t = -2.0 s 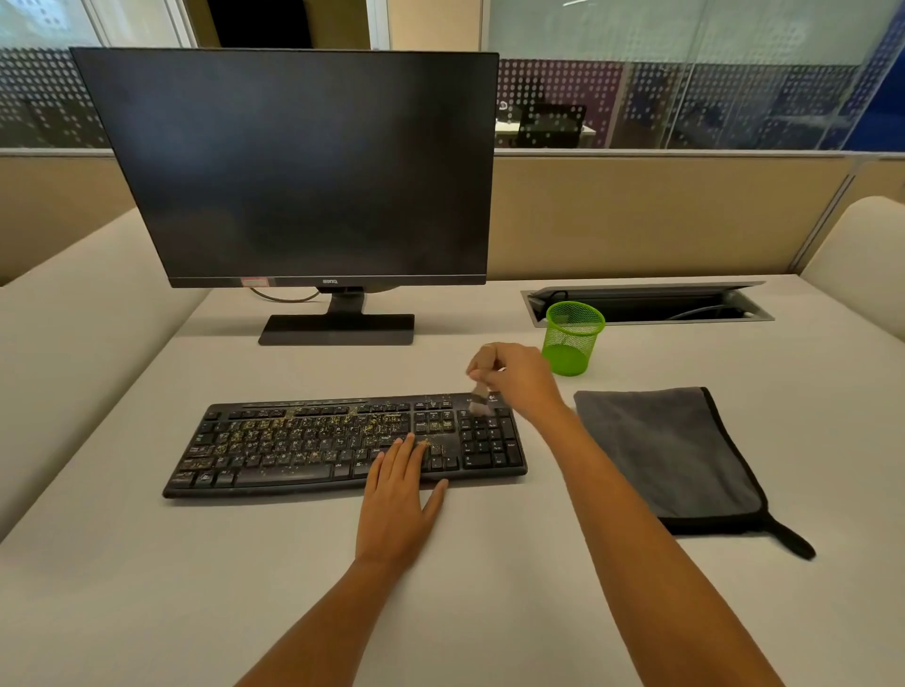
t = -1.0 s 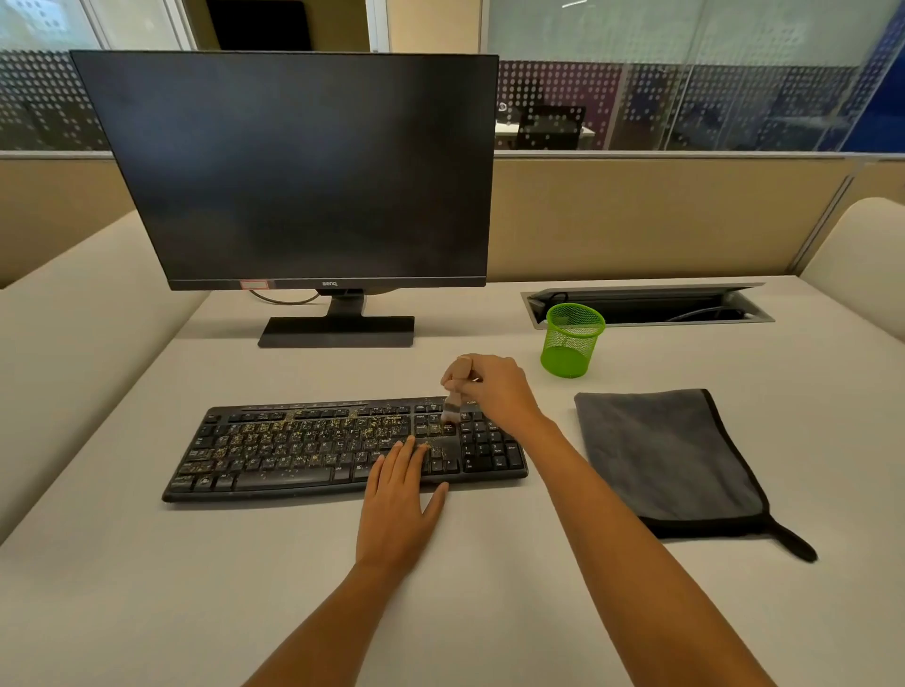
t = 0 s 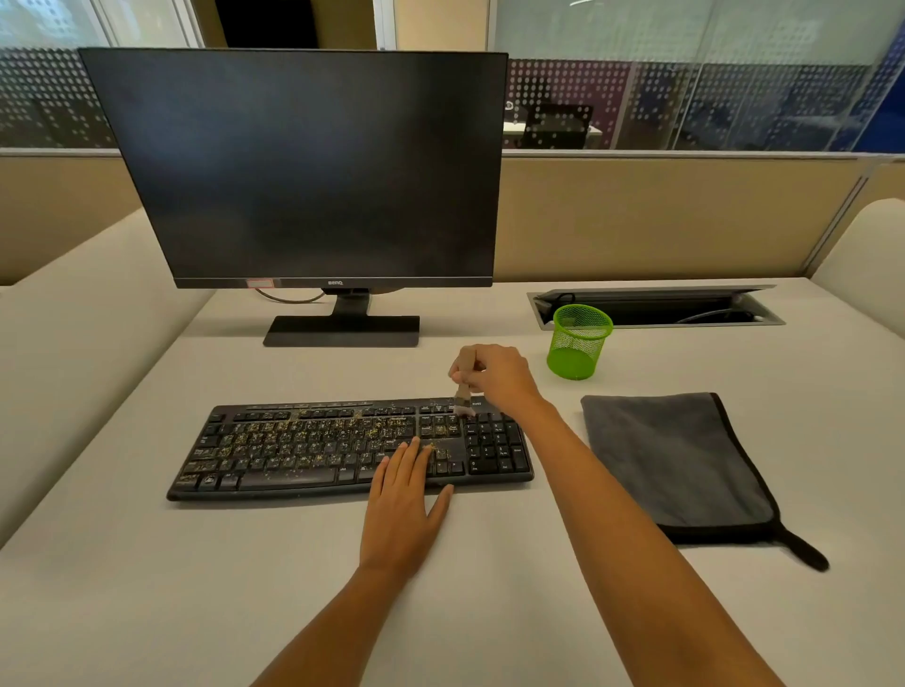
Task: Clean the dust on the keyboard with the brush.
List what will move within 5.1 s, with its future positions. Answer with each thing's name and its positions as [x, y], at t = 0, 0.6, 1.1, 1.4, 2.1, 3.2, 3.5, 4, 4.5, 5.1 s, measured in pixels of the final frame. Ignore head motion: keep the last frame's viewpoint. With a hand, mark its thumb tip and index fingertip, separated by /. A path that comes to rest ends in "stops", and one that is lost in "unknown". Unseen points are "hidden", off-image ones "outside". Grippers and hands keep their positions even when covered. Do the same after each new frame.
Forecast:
small wooden-handled brush: [464, 385] [452, 386] [469, 389] [475, 382] [468, 423] [479, 391] [449, 396] [484, 402] [484, 412] [485, 403]
right hand: [459, 374]/[455, 374] [444, 375]/[442, 373] [473, 368]/[473, 377] [480, 362]/[477, 364] [473, 392]/[477, 401] [473, 383]/[471, 387] [446, 380]/[445, 381] [495, 379]/[491, 382] [494, 377]/[493, 372] [493, 378]/[495, 383]

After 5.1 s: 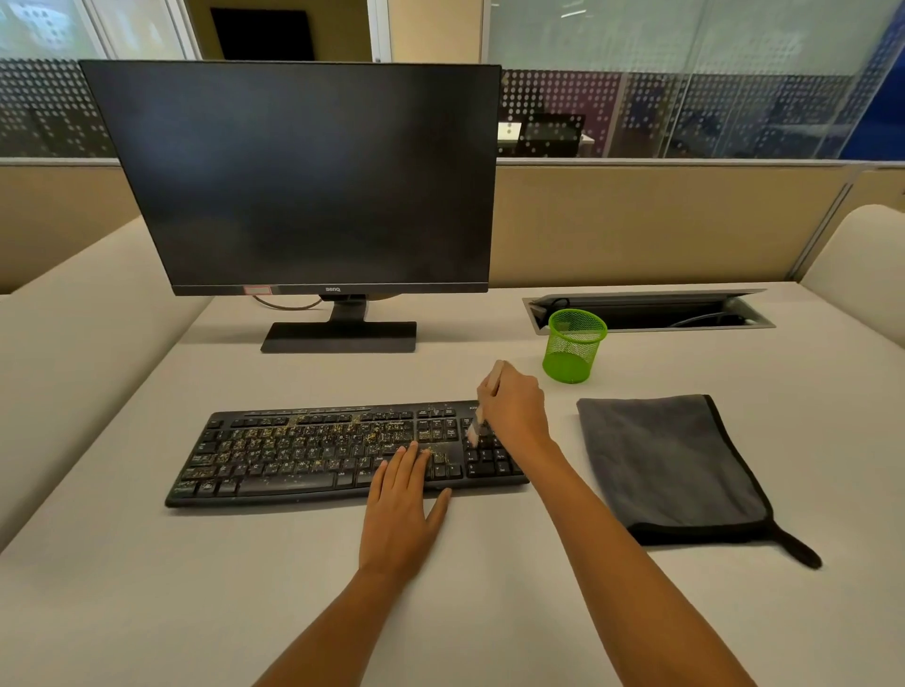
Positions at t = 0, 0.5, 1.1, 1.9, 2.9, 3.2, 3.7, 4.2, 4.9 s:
small wooden-handled brush: [482, 407] [501, 383] [496, 391] [507, 407] [513, 419] [512, 385] [513, 397] [495, 411] [496, 429]
right hand: [490, 382]/[491, 387] [506, 363]/[508, 369] [501, 371]/[505, 373] [512, 378]/[513, 383] [523, 387]/[527, 383] [520, 361]/[526, 363] [520, 369]/[525, 373] [504, 382]/[508, 383] [499, 398]/[504, 398]

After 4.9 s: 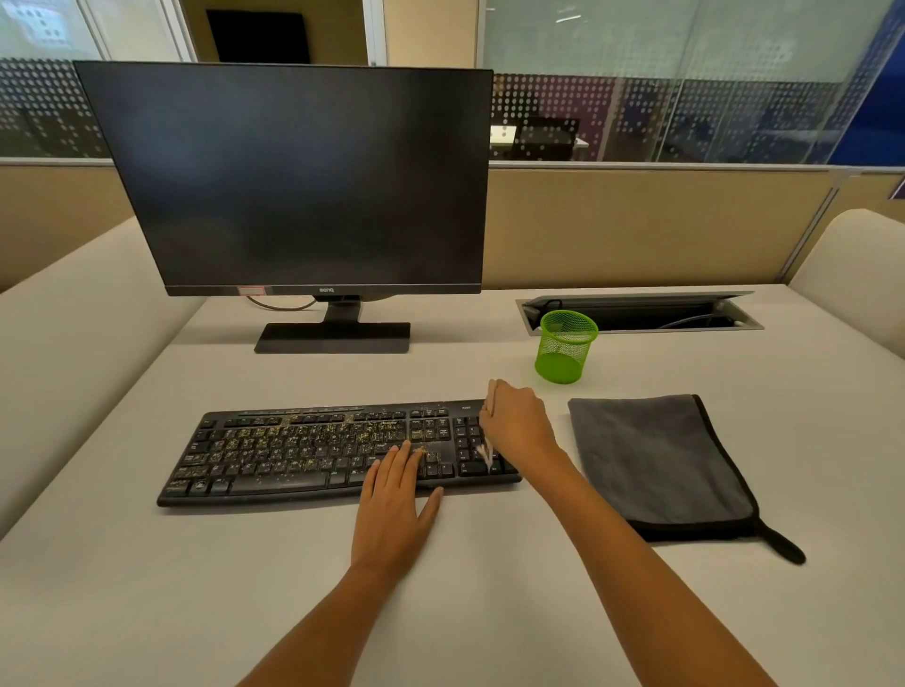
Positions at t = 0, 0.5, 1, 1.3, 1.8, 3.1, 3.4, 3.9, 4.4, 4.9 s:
small wooden-handled brush: [488, 428] [505, 388] [509, 406] [496, 404] [465, 398] [457, 440] [472, 445] [470, 416] [458, 451] [507, 426]
right hand: [490, 397]/[496, 397] [507, 370]/[514, 372] [518, 381]/[520, 388] [498, 381]/[501, 383] [467, 380]/[471, 388] [449, 437]/[449, 434] [463, 445]/[463, 442] [464, 414]/[465, 414] [456, 442]/[459, 448] [515, 420]/[511, 431]

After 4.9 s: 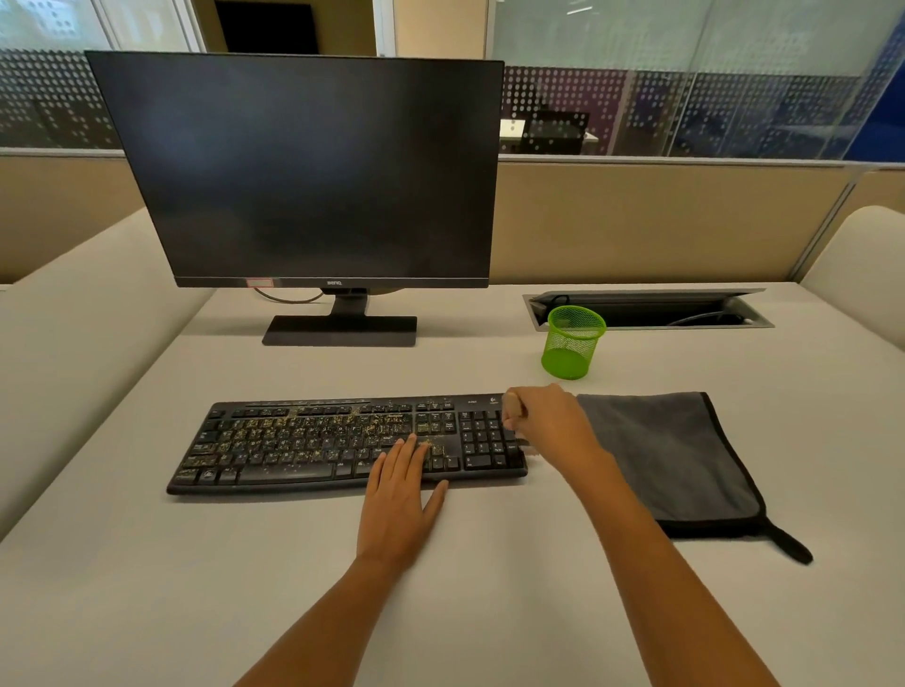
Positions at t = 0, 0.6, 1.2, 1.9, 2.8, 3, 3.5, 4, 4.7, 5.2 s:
small wooden-handled brush: [513, 421] [495, 416] [492, 416] [444, 416] [419, 436] [426, 395] [424, 429] [406, 439] [414, 434] [473, 404]
left hand: [445, 479]/[425, 446] [445, 476]/[426, 445] [439, 479]/[419, 444] [392, 489]/[376, 464] [391, 500]/[375, 464] stops
right hand: [521, 415]/[517, 425] [485, 408]/[481, 412] [490, 405]/[486, 412] [445, 405]/[444, 412] [422, 412]/[425, 414] [435, 376]/[436, 379] [426, 405]/[427, 411] [400, 431]/[404, 431] [406, 435]/[405, 433] [485, 405]/[467, 408]

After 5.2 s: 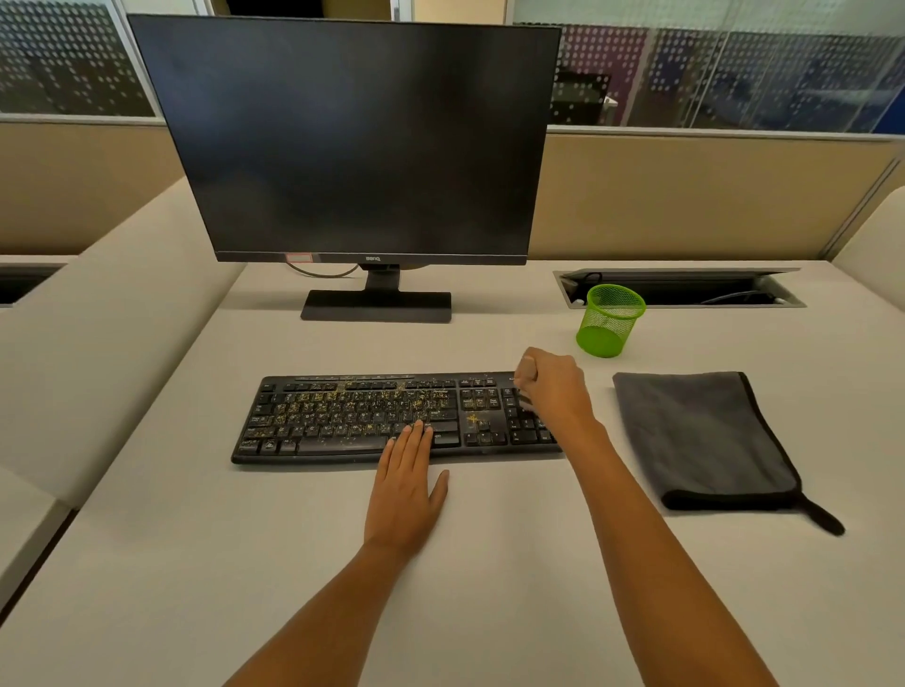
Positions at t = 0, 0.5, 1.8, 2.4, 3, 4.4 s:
small wooden-handled brush: [525, 382] [503, 385] [474, 399] [471, 385] [482, 410] [478, 394]
right hand: [536, 384]/[520, 386] [514, 379]/[502, 385] [484, 386]/[478, 398] [479, 377]/[473, 393] [488, 379]/[486, 382] [479, 372]/[483, 378]

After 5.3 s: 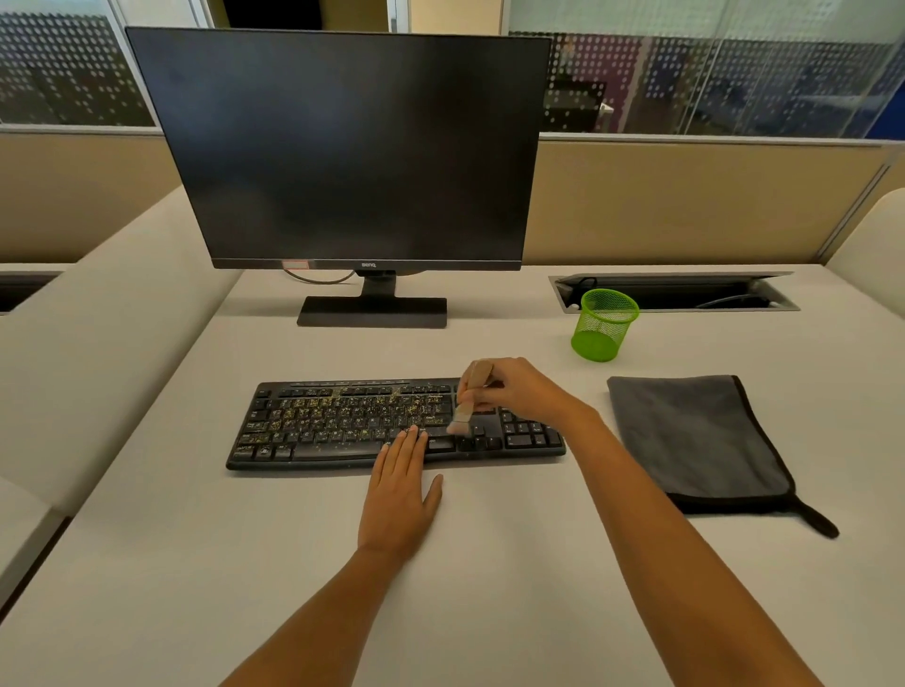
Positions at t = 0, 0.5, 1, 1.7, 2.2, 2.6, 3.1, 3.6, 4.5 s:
small wooden-handled brush: [468, 401] [499, 377] [515, 399] [498, 420] [503, 414] [481, 424] [497, 413] [467, 440] [465, 428]
right hand: [464, 397]/[465, 396] [497, 367]/[493, 371] [523, 368]/[522, 379] [503, 392]/[506, 405] [508, 384]/[513, 399] [484, 395]/[490, 402] [499, 393]/[500, 400] [461, 438]/[458, 442] [458, 426]/[460, 437]

